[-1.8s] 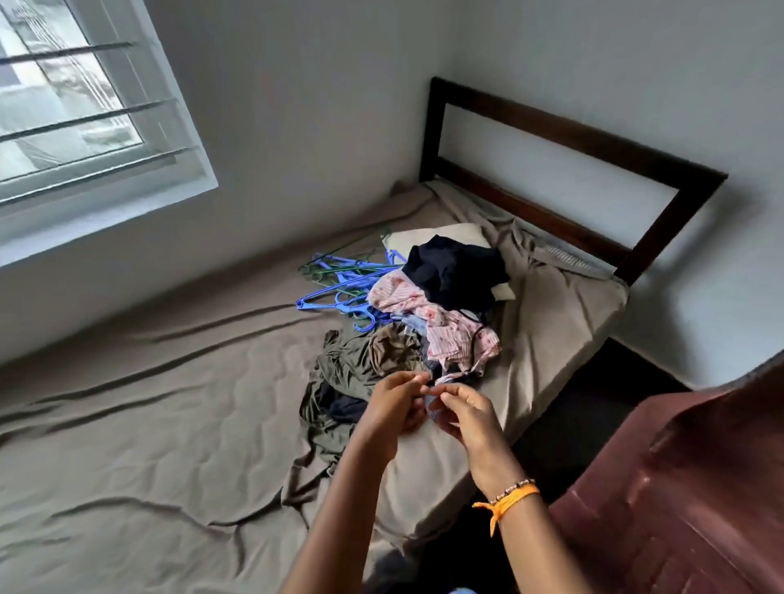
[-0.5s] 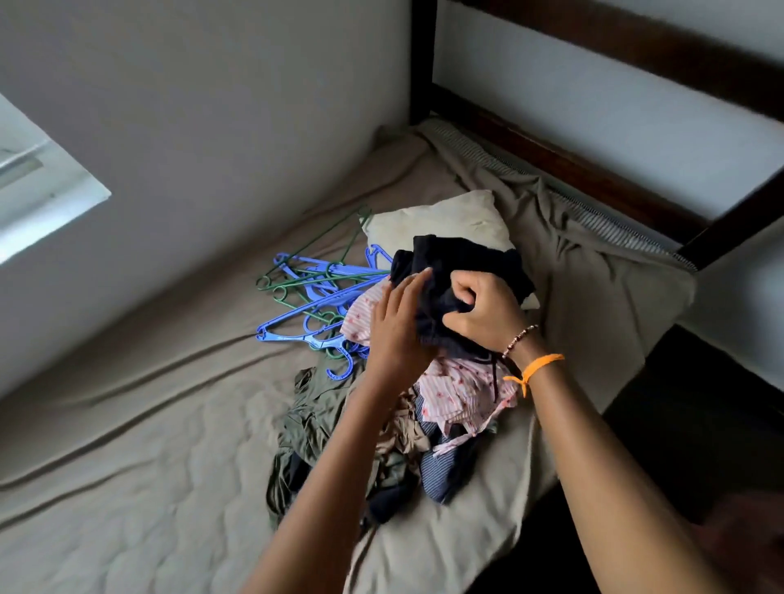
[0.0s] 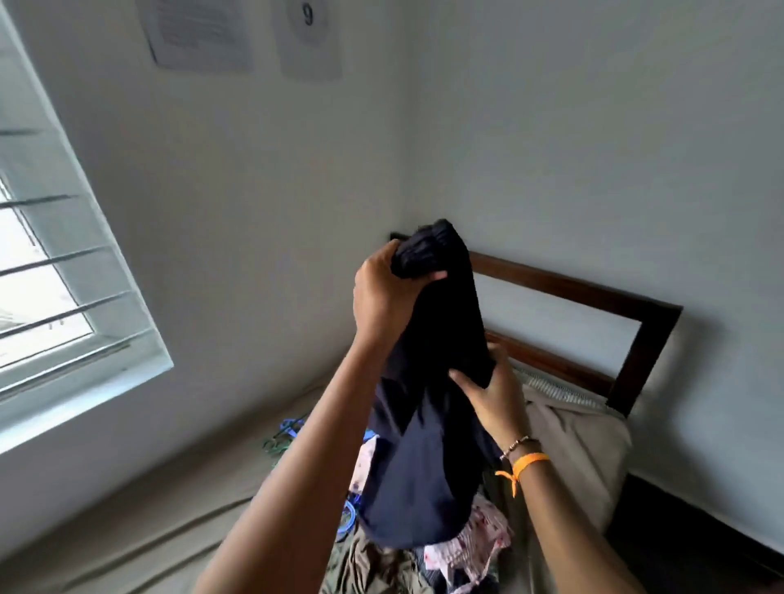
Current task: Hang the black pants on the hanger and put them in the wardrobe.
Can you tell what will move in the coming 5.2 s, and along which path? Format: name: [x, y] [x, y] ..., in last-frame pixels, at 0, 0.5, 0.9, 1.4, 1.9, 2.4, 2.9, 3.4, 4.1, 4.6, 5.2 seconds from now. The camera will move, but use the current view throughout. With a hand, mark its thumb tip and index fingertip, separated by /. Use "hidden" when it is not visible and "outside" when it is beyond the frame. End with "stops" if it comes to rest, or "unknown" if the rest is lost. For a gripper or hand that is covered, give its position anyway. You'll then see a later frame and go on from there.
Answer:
black drawstring pants: [429, 392] [433, 375] [454, 267] [478, 173] [457, 317] [439, 385] [429, 357] [421, 440] [418, 452] [428, 336] [424, 510]
left hand: [448, 270]/[415, 268] [396, 240]/[364, 258] [458, 103]/[412, 73] outside [279, 170]/[373, 211] [370, 292]/[377, 289] [343, 262]/[349, 247] [353, 317]/[358, 309] [352, 339]/[352, 343] [370, 280]/[378, 273] outside
right hand: [451, 372]/[477, 347] [477, 322]/[474, 288] outside [495, 86]/outside [522, 134]/[468, 154] [533, 270]/[508, 283] [523, 272]/[502, 267] [478, 315]/[473, 308] [465, 334]/[463, 339] [488, 266]/[478, 272] outside

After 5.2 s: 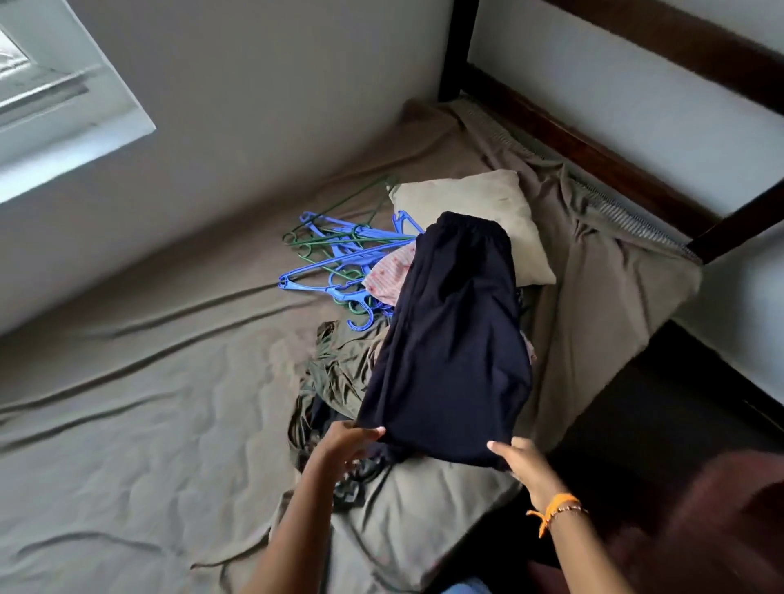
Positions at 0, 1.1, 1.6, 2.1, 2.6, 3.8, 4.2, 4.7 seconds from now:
black drawstring pants: [456, 343] [447, 313] [447, 319] [451, 336] [449, 328] [523, 265] [562, 237] [532, 266]
blue plastic hanger: [338, 279] [276, 243] [414, 424] [400, 444] [406, 432] [446, 374] [461, 431] [426, 438]
left hand: [385, 432]/[375, 438] [387, 420]/[382, 413] [362, 421]/[377, 427] [370, 445]/[375, 445] [368, 422]/[377, 432] [391, 306]/[396, 327] [382, 321]/[388, 353] [361, 286]/[355, 326]
right hand: [488, 451]/[487, 450] [345, 301]/[326, 296] [424, 504]/[409, 497] [417, 458]/[418, 432] [430, 415]/[425, 403] [576, 228]/[505, 100] [702, 115]/outside [717, 171]/[703, 74]

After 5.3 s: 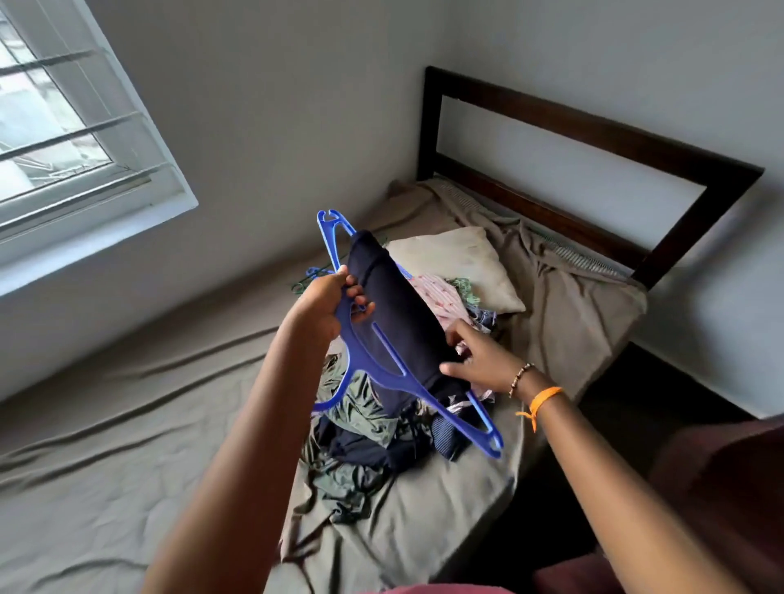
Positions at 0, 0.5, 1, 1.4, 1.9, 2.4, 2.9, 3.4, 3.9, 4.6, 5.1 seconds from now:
black drawstring pants: [404, 325] [449, 356] [518, 458] outside hidden hidden hidden hidden hidden hidden hidden
blue plastic hanger: [390, 349] [416, 328] [528, 336] outside hidden hidden hidden hidden hidden hidden hidden
left hand: [346, 267]/[349, 282] [355, 260]/[354, 268] [458, 284]/[467, 300] outside unknown
right hand: [443, 371]/[449, 347] [491, 369]/[477, 332] [610, 471]/[604, 479] outside unknown

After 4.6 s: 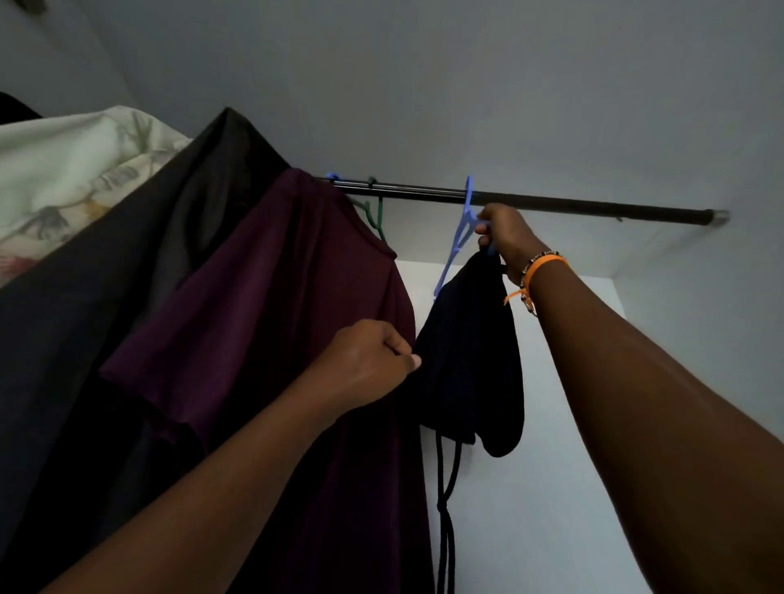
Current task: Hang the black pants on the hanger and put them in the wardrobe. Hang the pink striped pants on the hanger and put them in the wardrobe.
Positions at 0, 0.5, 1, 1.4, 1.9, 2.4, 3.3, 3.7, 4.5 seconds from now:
black drawstring pants: [472, 361] [420, 335] [403, 324] [339, 210] [339, 210] hidden hidden hidden hidden
blue plastic hanger: [463, 235] [425, 227] [394, 180] [394, 180] hidden hidden hidden hidden hidden
left hand: [421, 351]/[417, 354] [435, 380]/[410, 342] [386, 444]/[387, 389] unknown
right hand: [480, 215]/[477, 221] [444, 237]/[437, 231] [417, 449]/[410, 385] unknown

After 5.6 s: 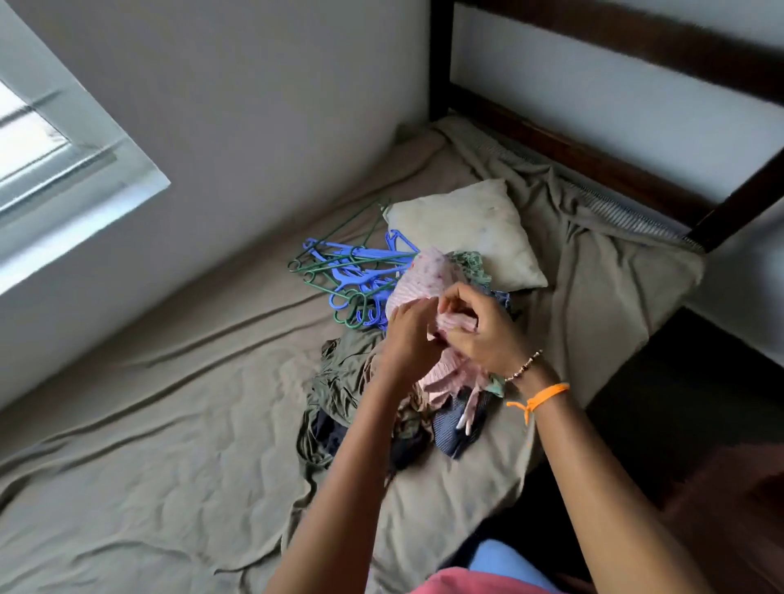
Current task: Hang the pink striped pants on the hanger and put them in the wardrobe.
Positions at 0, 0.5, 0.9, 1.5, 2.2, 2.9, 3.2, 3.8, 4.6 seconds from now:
pink striped floral pants: [441, 325] [480, 287] [475, 309] [491, 266] [494, 85] outside [520, 32] [478, 252] [473, 220]
left hand: [445, 340]/[446, 319] [443, 192]/[407, 186] [469, 211]/[474, 230] [417, 93]/[397, 127] outside unknown
right hand: [443, 328]/[439, 311] [509, 241]/[522, 227] [493, 292]/[505, 210] [574, 314]/[526, 249] unknown

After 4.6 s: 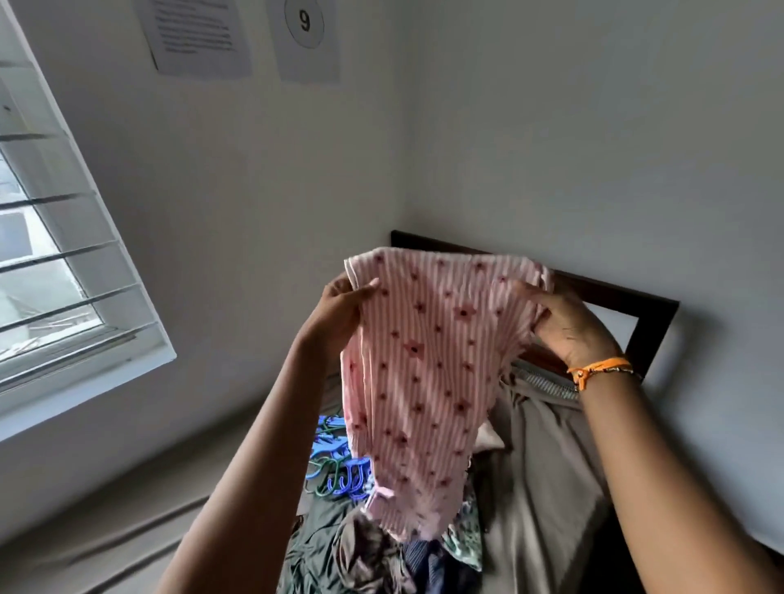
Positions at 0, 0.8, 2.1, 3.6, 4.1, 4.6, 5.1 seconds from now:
pink striped floral pants: [429, 374] [450, 389] [420, 496] [428, 514] [420, 512] [420, 512] [420, 526]
green plastic hanger: hidden hidden [320, 432] [306, 442] [315, 477] outside outside
left hand: [379, 289]/[387, 281] [381, 317]/[384, 330] [377, 570]/[362, 577] outside [300, 582]/[316, 575] outside outside
right hand: [508, 289]/[504, 275] [507, 312]/[506, 319] [485, 569]/[483, 567] [324, 483]/[319, 488] [353, 579]/[347, 586] outside outside

